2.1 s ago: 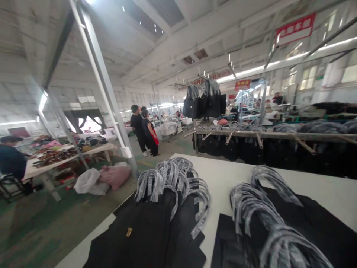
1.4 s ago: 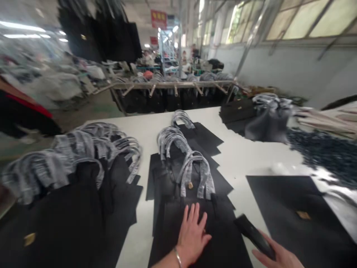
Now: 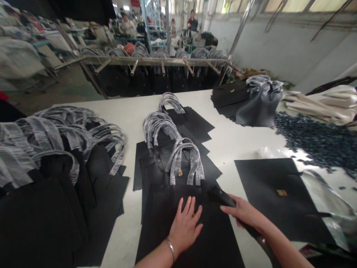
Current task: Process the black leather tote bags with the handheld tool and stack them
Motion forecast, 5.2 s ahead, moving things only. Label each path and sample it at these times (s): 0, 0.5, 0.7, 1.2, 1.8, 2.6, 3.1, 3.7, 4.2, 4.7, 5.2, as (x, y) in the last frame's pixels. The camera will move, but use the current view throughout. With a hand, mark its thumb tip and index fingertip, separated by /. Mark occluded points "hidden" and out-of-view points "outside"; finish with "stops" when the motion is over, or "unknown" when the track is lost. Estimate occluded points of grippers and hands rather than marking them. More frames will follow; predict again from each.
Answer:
black handheld thread trimmer with hose: (228, 201) (264, 212) (250, 227) (193, 204) (191, 202) (179, 214) (188, 217) (187, 217) (186, 222) (179, 219) (180, 220)
black leather tote panel with wrapped handle: (189, 225) (189, 225) (189, 225) (189, 225) (186, 233) (189, 228) (189, 225) (189, 222) (190, 223) (186, 226) (187, 225)
left hand: (202, 223)/(203, 205) (207, 214)/(207, 199) (217, 217)/(214, 202) (193, 240)/(195, 223) (172, 220)/(175, 210) (168, 208)/(170, 208) (165, 203)/(168, 201) (165, 198)/(163, 202) (168, 210)/(164, 209) (168, 213)/(169, 208) (168, 212)/(169, 207)
right hand: (222, 205)/(220, 197) (256, 216)/(258, 205) (244, 235)/(246, 219) (187, 210)/(188, 196) (184, 208)/(188, 193) (176, 222)/(177, 202) (186, 229)/(186, 209) (186, 226)/(186, 207) (184, 233)/(184, 210) (174, 226)/(174, 206) (178, 231)/(177, 209)

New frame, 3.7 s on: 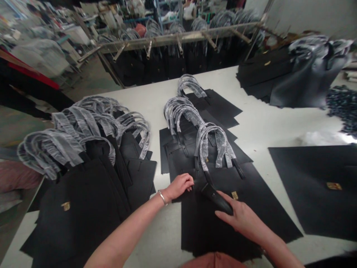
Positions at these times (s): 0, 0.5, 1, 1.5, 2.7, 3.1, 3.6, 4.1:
black handheld thread trimmer with hose: (219, 201) (219, 205) (212, 202) (213, 203) (214, 195) (217, 194) (302, 204) (346, 230)
black leather tote panel with wrapped handle: (234, 207) (234, 207) (233, 210) (233, 209) (240, 213) (245, 217) hidden (294, 236)
left hand: (195, 182)/(192, 186) (198, 193)/(194, 192) (200, 196)/(199, 191) (199, 195)/(199, 191) (202, 196)/(202, 187) (208, 199)/(208, 193) (262, 217)/(248, 184) (247, 222)/(253, 206)
right hand: (219, 209)/(217, 192) (219, 216)/(215, 194) (209, 209)/(205, 190) (213, 213)/(208, 193) (215, 204)/(211, 186) (217, 203)/(213, 184) (297, 211)/(298, 194) (340, 236)/(339, 222)

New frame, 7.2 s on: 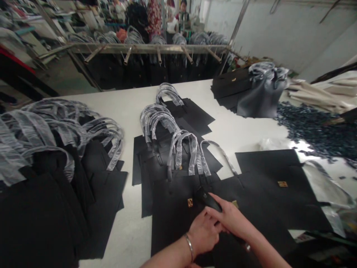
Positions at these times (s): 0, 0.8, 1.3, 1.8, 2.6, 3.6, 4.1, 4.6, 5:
black handheld thread trimmer with hose: (211, 203) (244, 202) (231, 199) (219, 196) (219, 189) (224, 193) (218, 185) (220, 181) (222, 178)
black leather tote panel with wrapped handle: (234, 217) (228, 213) (187, 209) (58, 229) (75, 232) stops
left hand: (221, 234)/(225, 226) (210, 195)/(204, 187) (137, 195)/(129, 204) (91, 204)/(92, 198) (194, 217)/(199, 204) stops
right hand: (208, 207)/(207, 194) (244, 217)/(250, 201) unknown

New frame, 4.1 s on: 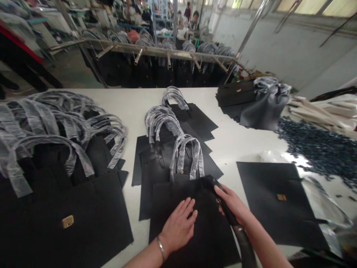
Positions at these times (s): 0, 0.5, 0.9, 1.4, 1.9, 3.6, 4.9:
black handheld thread trimmer with hose: (220, 194) (222, 190) (224, 188) (248, 194) hidden (251, 244) (207, 193)
black leather tote panel with wrapped handle: (191, 222) (191, 222) (191, 222) (191, 222) (191, 222) (248, 259) (195, 229)
left hand: (193, 225)/(199, 213) (193, 225)/(199, 212) (193, 225)/(199, 212) (196, 226)/(200, 213) (198, 225)/(201, 213) (215, 252)/(221, 233) (203, 250)/(207, 231)
right hand: (216, 187)/(214, 185) (220, 187)/(218, 183) (222, 185)/(220, 181) (243, 190)/(240, 185) unknown

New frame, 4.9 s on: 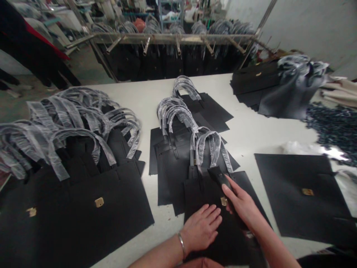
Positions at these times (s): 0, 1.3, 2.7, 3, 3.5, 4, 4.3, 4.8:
black handheld thread trimmer with hose: (223, 183) (202, 178) (208, 185) (212, 199) (213, 195) (229, 196) (278, 208) (313, 236)
black leather tote panel with wrapped handle: (225, 214) (228, 210) (229, 209) (232, 209) (233, 210) (239, 217) (271, 238) (238, 212)
left hand: (220, 234)/(224, 218) (229, 231)/(230, 225) (197, 182)/(196, 190) (199, 184)/(198, 192) (200, 186)/(200, 192) (211, 193)/(209, 203) (274, 208)/(271, 224) (226, 217)/(235, 204)
right hand: (222, 188)/(221, 179) (201, 179)/(203, 169) (211, 191)/(212, 178) (215, 202)/(212, 189) (219, 204)/(214, 190) (236, 203)/(229, 187) (283, 210)/(275, 195) (318, 240)/(311, 226)

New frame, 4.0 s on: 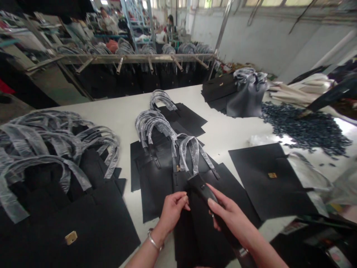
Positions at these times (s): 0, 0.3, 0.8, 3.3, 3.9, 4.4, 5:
black handheld thread trimmer with hose: (205, 194) (245, 195) (276, 212) hidden hidden (210, 196) (223, 199)
black leather tote panel with wrapped handle: (216, 212) (208, 213) (218, 208) hidden (180, 184) (96, 224) (96, 224)
left hand: (190, 195)/(190, 205) (211, 191)/(215, 205) (211, 216)/(217, 201) unknown
right hand: (209, 199)/(206, 185) (246, 195)/(244, 184) (278, 214)/(276, 205) unknown

